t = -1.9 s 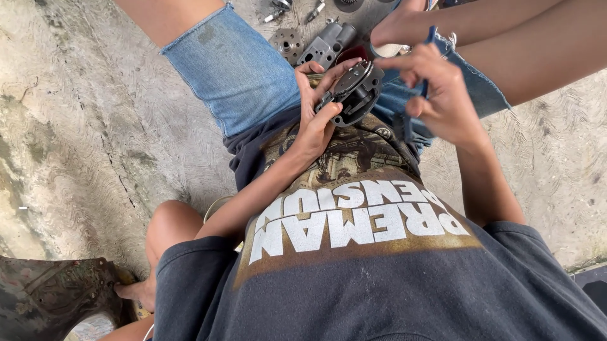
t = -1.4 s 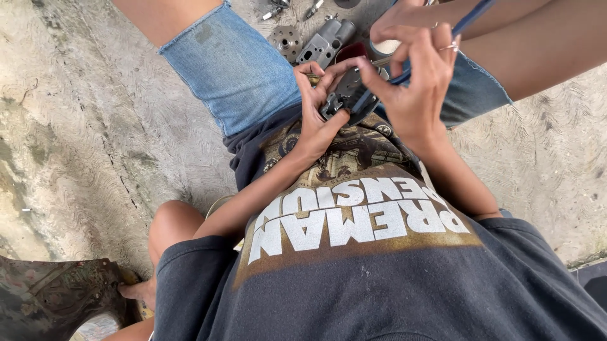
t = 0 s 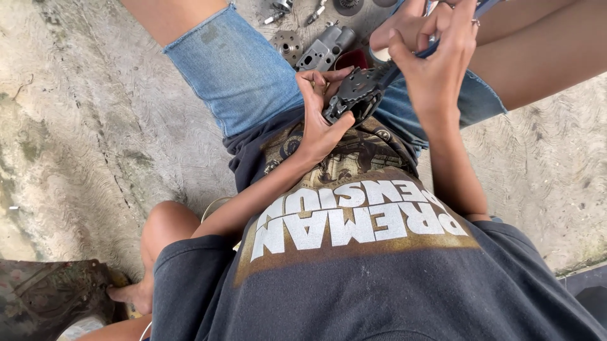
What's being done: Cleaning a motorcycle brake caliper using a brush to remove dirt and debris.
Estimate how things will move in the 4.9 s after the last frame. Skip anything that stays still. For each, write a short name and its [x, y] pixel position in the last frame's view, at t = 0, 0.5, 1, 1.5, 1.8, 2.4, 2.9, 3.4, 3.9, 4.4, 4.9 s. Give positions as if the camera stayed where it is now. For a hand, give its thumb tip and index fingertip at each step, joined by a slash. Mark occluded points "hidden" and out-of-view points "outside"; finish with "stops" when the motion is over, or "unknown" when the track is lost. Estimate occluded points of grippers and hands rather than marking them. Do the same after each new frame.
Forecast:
blue-handled cleaning brush: [432, 47] [431, 50] [417, 64] [412, 62] [416, 60] [419, 57] [421, 58] [430, 56] [411, 64] [414, 56] [449, 31]
right hand: [390, 38]/outside [387, 35]/outside [367, 59]/[392, 28] [367, 61]/[391, 28] [371, 58]/[397, 50] [375, 55]/[396, 38] [375, 53]/[402, 18] [384, 49]/[410, 28] [361, 66]/[386, 65] [368, 56]/[394, 46] [432, 13]/[463, 1]

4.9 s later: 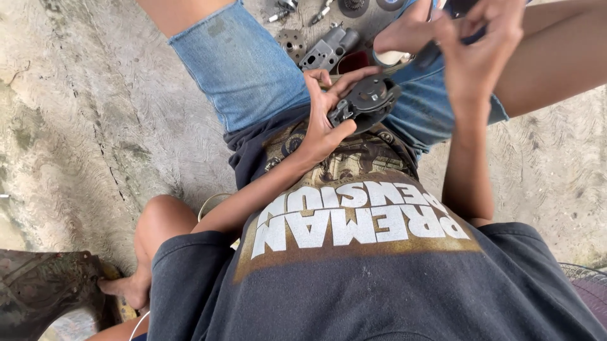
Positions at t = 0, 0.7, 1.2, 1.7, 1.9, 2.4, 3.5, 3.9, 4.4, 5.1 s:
round grey metal motorcycle part: [364, 102] [374, 118] [368, 107] [357, 82] [354, 83] [362, 101] [368, 77] [365, 95] [331, 77] [338, 78]
blue-handled cleaning brush: [455, 33] [438, 58] [412, 67] [408, 62] [407, 77] [396, 66] [410, 81] [417, 71] [409, 68] [426, 52]
left hand: [356, 123]/[330, 82] [372, 139]/[353, 82] [366, 118]/[353, 72] [349, 85]/[340, 49] [340, 73]/[331, 44] [352, 82]/[350, 57] [350, 79]/[354, 63] [368, 103]/[363, 71] [349, 79]/[316, 59] [352, 79]/[328, 57]
right hand: [438, 15]/[471, 3] [407, 41]/[440, 23] [381, 62]/[394, 48] [372, 58]/[386, 46] [372, 88]/[381, 78] [357, 97]/[359, 85] [384, 106]/[383, 88] [399, 102]/[390, 86] [394, 88]/[391, 56] [383, 72]/[388, 64]

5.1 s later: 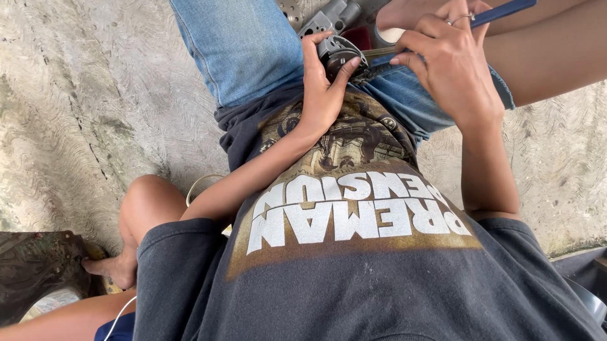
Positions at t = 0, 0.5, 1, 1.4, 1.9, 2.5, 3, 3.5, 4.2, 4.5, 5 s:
round grey metal motorcycle part: [341, 58] [345, 58] [342, 57] [344, 69] [340, 65] [326, 54] [324, 57] [318, 57] [324, 52] [366, 53] [376, 61]
blue-handled cleaning brush: [441, 33] [469, 30] [421, 47] [393, 51] [387, 53] [418, 43] [408, 45] [408, 33] [419, 24] [412, 52] [428, 64]
left hand: [356, 60]/[331, 33] [361, 60]/[331, 35] [339, 50]/[337, 43] [323, 45]/[341, 53] [317, 47]/[330, 47] [296, 52]/[317, 51] [293, 55]/[313, 51] [287, 58]/[308, 51] [293, 51]/[315, 49] [304, 39]/[346, 31] [384, 98]/[363, 29]
right hand: [391, 53]/[398, 45] [403, 47]/[415, 39] [381, 58]/[391, 45] [352, 80]/[357, 72] [350, 72]/[359, 70] [371, 55]/[381, 52] [361, 54]/[366, 51] [360, 50]/[367, 47] [372, 34]/[386, 27] [371, 88]/[389, 29] [389, 77]/[399, 55]

